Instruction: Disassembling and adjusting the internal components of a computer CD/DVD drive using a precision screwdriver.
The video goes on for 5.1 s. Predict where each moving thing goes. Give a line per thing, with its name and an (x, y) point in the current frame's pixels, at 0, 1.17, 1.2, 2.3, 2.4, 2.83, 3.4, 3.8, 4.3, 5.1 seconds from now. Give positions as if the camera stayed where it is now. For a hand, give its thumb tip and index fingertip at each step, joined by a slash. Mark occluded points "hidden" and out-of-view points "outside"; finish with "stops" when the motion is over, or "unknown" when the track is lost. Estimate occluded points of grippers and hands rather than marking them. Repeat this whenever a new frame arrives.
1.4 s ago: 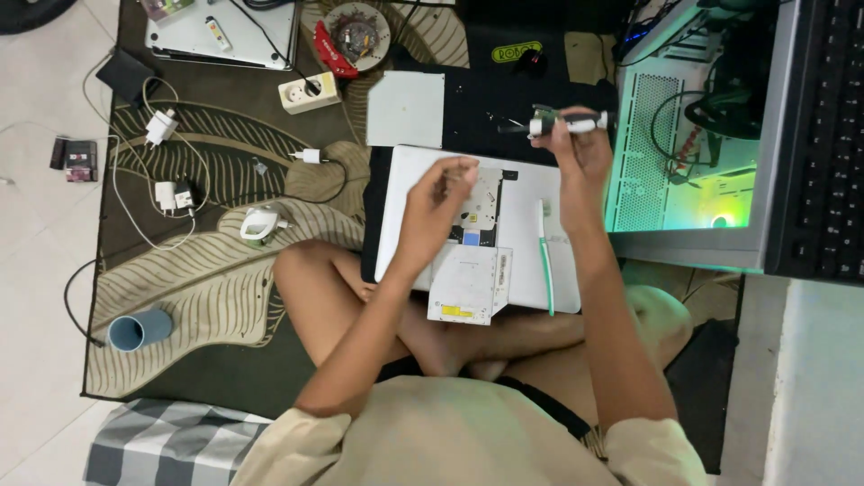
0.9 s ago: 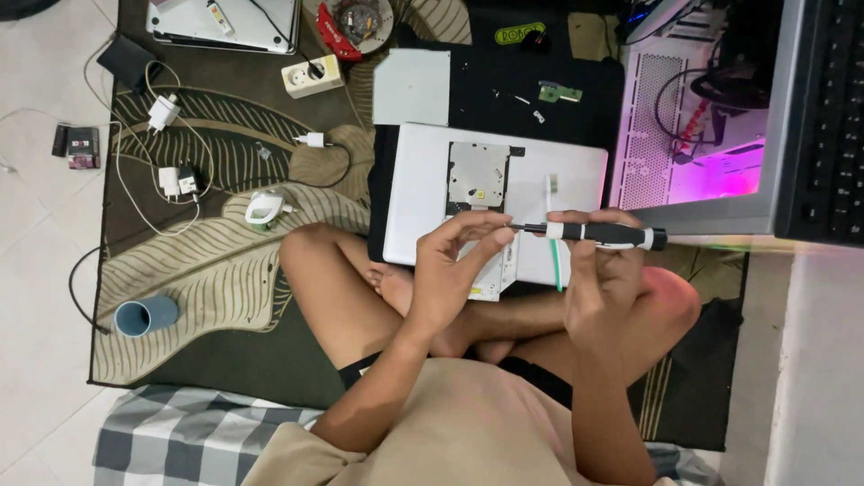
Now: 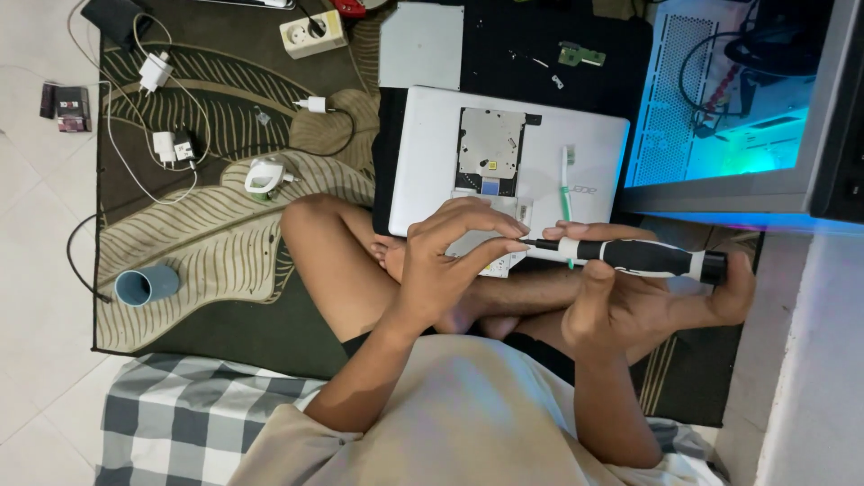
black and white precision screwdriver: (626, 255) (586, 175) (583, 173) (534, 159) (529, 161) (535, 153) (535, 149) (526, 159) (528, 156) (528, 164)
left hand: (522, 242)/(520, 235) (457, 150)/(463, 138) (458, 148)/(465, 134) (487, 166)/(495, 137) stops
right hand: (604, 250)/(725, 249) (565, 186)/(652, 157) (562, 182)/(647, 152) (523, 169)/(553, 143) (519, 170)/(545, 146) (529, 167)/(549, 137) (524, 166)/(547, 132) (524, 171)/(540, 137) (520, 168)/(544, 133) (517, 174)/(543, 147)

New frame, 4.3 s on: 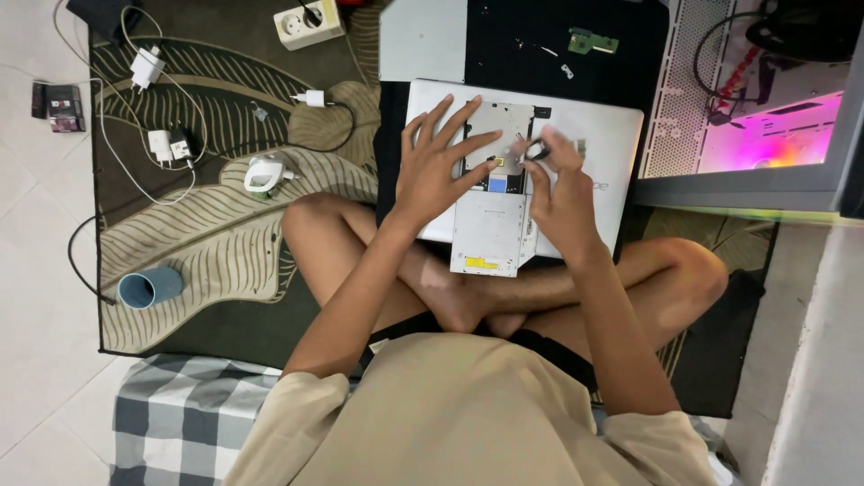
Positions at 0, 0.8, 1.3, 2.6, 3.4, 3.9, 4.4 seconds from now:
black and white precision screwdriver: (535, 151) (535, 159) (535, 158) (574, 23) (550, 26) (560, 30) (607, 175)
left hand: (496, 164)/(500, 138) (497, 163)/(500, 138) (497, 164)/(499, 137) (490, 159)/(495, 133) (489, 159)/(493, 132) (489, 158)/(492, 133) (540, 174)/(533, 153)
right hand: (527, 163)/(552, 127) (523, 169)/(551, 141) (529, 170)/(557, 142) (547, 23)/(556, 19) (526, 30)/(532, 31) (536, 30)/(536, 31) (600, 169)/(589, 166)

